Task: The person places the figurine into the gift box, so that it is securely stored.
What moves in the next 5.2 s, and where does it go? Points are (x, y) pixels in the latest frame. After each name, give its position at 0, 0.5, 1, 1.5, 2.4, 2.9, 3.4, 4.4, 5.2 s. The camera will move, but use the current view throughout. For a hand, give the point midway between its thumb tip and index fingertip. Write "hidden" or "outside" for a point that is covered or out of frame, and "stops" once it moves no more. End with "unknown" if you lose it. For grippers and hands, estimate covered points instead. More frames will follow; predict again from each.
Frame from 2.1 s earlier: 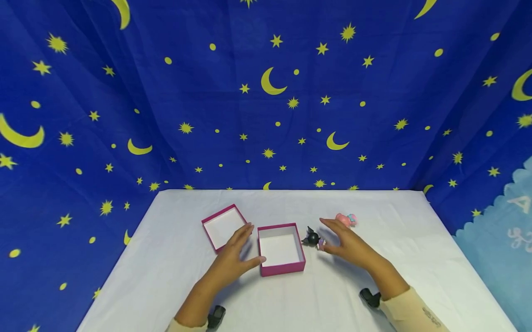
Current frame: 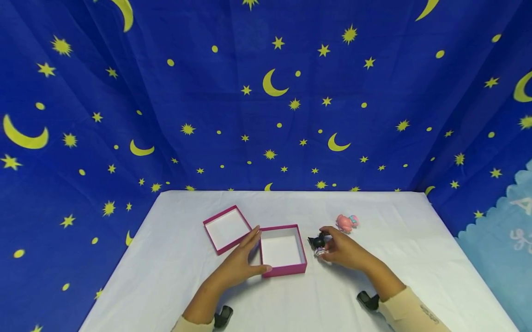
black and purple figurine: (319, 243) (322, 239) (326, 238) (323, 237) (312, 239) (304, 245) (299, 246) (284, 251) (280, 255)
right hand: (318, 244) (320, 240) (321, 235) (319, 236) (309, 240) (300, 245) (294, 246) (281, 252) (276, 255)

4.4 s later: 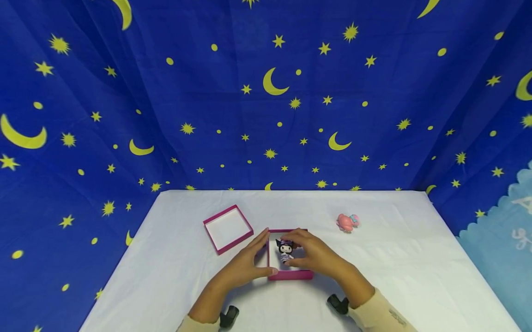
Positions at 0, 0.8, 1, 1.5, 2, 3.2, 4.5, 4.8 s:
right hand: (282, 252) (276, 255) (275, 256) (273, 255) (278, 245) (317, 216) (342, 216) (342, 219)

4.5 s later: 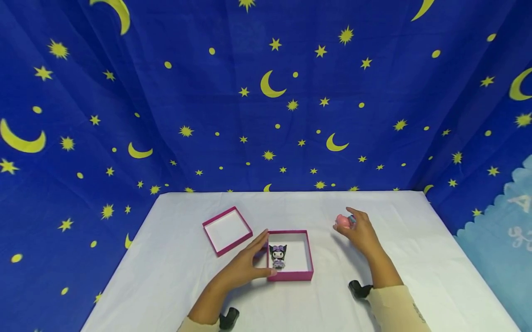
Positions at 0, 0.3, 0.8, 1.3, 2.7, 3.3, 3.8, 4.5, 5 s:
pink figurine: (344, 222) (344, 222) (342, 225) (342, 227) (334, 219) (332, 223) (330, 221) (326, 222) (317, 228)
right hand: (340, 216) (341, 219) (340, 226) (341, 229) (332, 217) (323, 223) (322, 223) (319, 223) (312, 229)

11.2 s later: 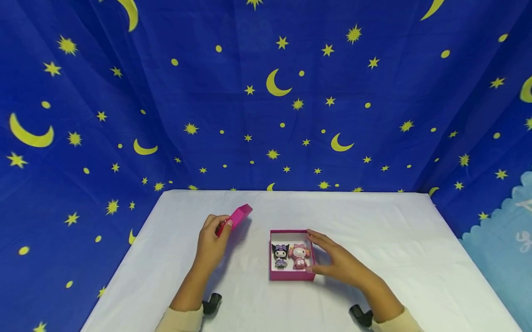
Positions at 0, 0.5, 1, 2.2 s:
magenta box lid: (234, 220) (244, 224) (259, 238) (282, 247)
left hand: (230, 221) (231, 217) (239, 221) (261, 234)

